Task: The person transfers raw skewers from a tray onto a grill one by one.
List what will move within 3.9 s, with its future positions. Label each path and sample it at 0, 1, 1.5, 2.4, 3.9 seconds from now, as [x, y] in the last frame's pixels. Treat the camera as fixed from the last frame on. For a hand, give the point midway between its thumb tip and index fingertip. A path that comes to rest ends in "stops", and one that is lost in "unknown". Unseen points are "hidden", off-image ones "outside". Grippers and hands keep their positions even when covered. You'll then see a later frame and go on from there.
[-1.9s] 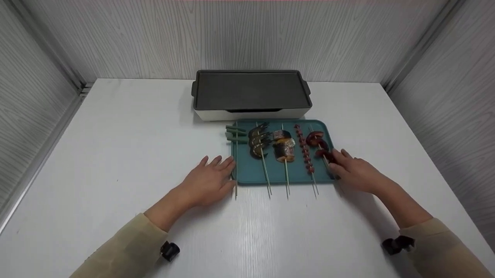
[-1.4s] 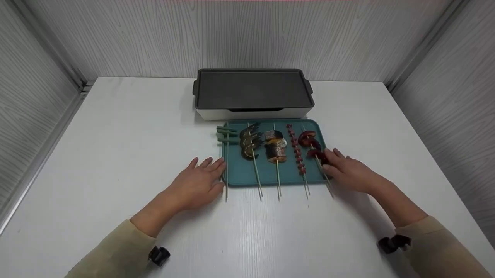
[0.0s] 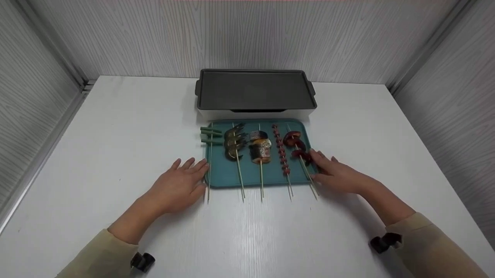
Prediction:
green vegetable skewer: [212, 139] [212, 139] [211, 140] [208, 132] [211, 88]
left hand: [202, 170] [194, 166] [204, 181] [203, 181] [205, 136]

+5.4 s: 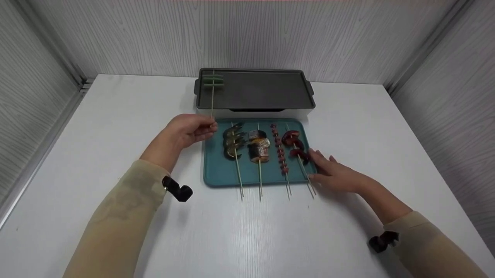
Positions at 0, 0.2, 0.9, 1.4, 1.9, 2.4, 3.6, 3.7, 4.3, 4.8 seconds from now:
left hand: [211, 117] [211, 118] [206, 125] [207, 154] [222, 175] [230, 177] [235, 176] stops

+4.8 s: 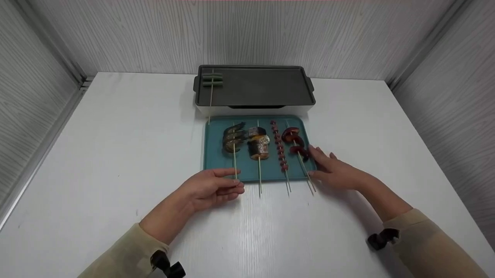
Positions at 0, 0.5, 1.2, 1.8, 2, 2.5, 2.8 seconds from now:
grey shrimp skewer: [234, 138] [234, 134] [240, 124] [241, 94] [241, 84] [239, 73] [239, 75]
left hand: [236, 173] [234, 175] [236, 169] [238, 137] [239, 125] [241, 107] [241, 106]

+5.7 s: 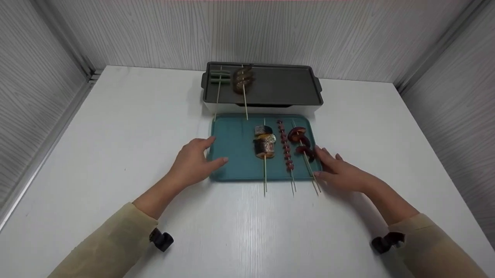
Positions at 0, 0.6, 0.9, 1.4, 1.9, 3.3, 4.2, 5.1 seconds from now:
red octopus tentacle skewer: [301, 143] [301, 143] [301, 143] [301, 143] [301, 143] [301, 142] [310, 87] [301, 83]
left hand: [217, 145] [225, 158] [224, 159] unknown

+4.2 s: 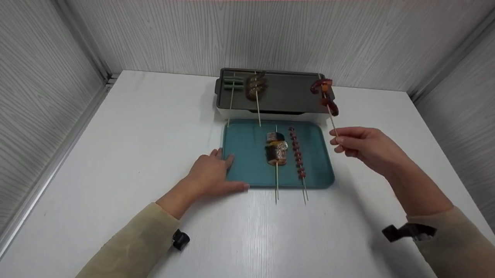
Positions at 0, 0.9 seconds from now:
red octopus tentacle skewer: [325, 95] [314, 91]
right hand: [330, 136] [315, 115]

